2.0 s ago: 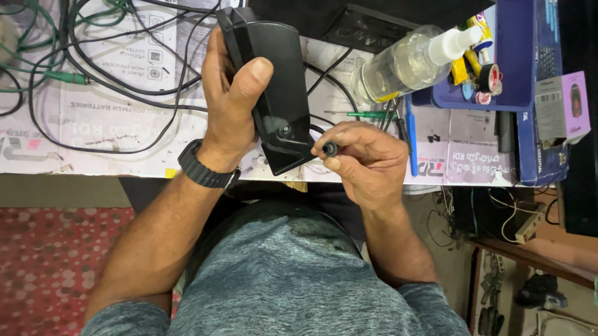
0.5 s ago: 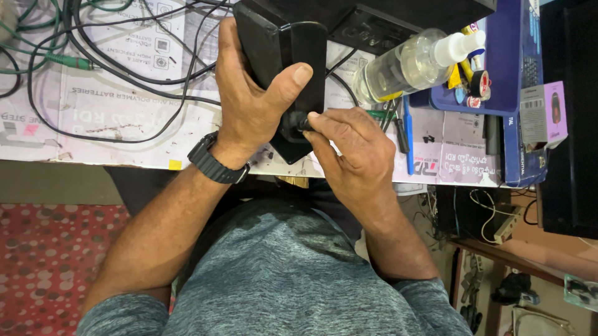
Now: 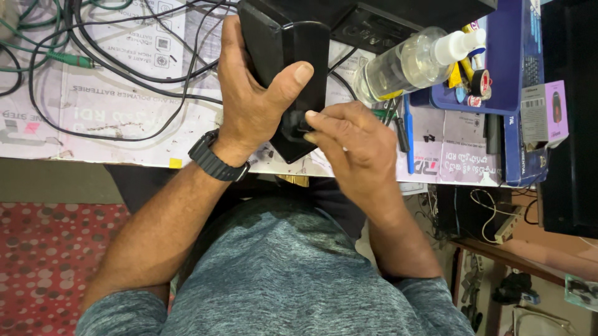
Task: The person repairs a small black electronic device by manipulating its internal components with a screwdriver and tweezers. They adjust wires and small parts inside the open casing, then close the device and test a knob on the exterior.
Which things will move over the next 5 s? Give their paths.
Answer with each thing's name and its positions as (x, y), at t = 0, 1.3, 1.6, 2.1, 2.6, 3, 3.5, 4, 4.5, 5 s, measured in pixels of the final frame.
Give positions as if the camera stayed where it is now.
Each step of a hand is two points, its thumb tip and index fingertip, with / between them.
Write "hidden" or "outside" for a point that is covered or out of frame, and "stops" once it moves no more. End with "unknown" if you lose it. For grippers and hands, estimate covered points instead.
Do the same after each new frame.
left hand: (306, 67)/(271, 36) (311, 73)/(278, 20) (310, 63)/(274, 23) (312, 63)/(273, 30) (310, 67)/(274, 39) (306, 68)/(272, 41) (303, 66)/(271, 40) (302, 68)/(270, 41) (303, 66)/(272, 36) (302, 64)/(272, 37)
right hand: (311, 134)/(312, 114) (309, 130)/(315, 96) (303, 133)/(323, 106) (307, 132)/(316, 111) (307, 134)/(315, 115) (305, 132)/(313, 115) (301, 132)/(318, 113) (307, 132)/(316, 113) (306, 132)/(316, 116) (308, 129)/(320, 113)

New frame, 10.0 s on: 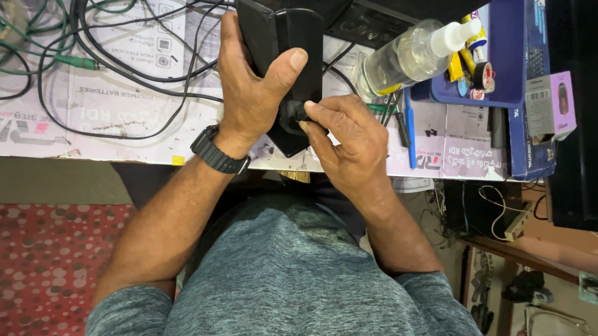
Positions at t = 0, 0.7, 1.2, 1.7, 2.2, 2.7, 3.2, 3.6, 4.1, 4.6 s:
small round black knob: (301, 112) (321, 115) (301, 114) stops
right hand: (303, 122)/(309, 104) (320, 122)/(329, 104) (310, 124)/(313, 106) (304, 123)/(318, 106) (309, 123)/(312, 106) (306, 124)/(315, 106) (301, 127)/(316, 106) (305, 126)/(312, 109) stops

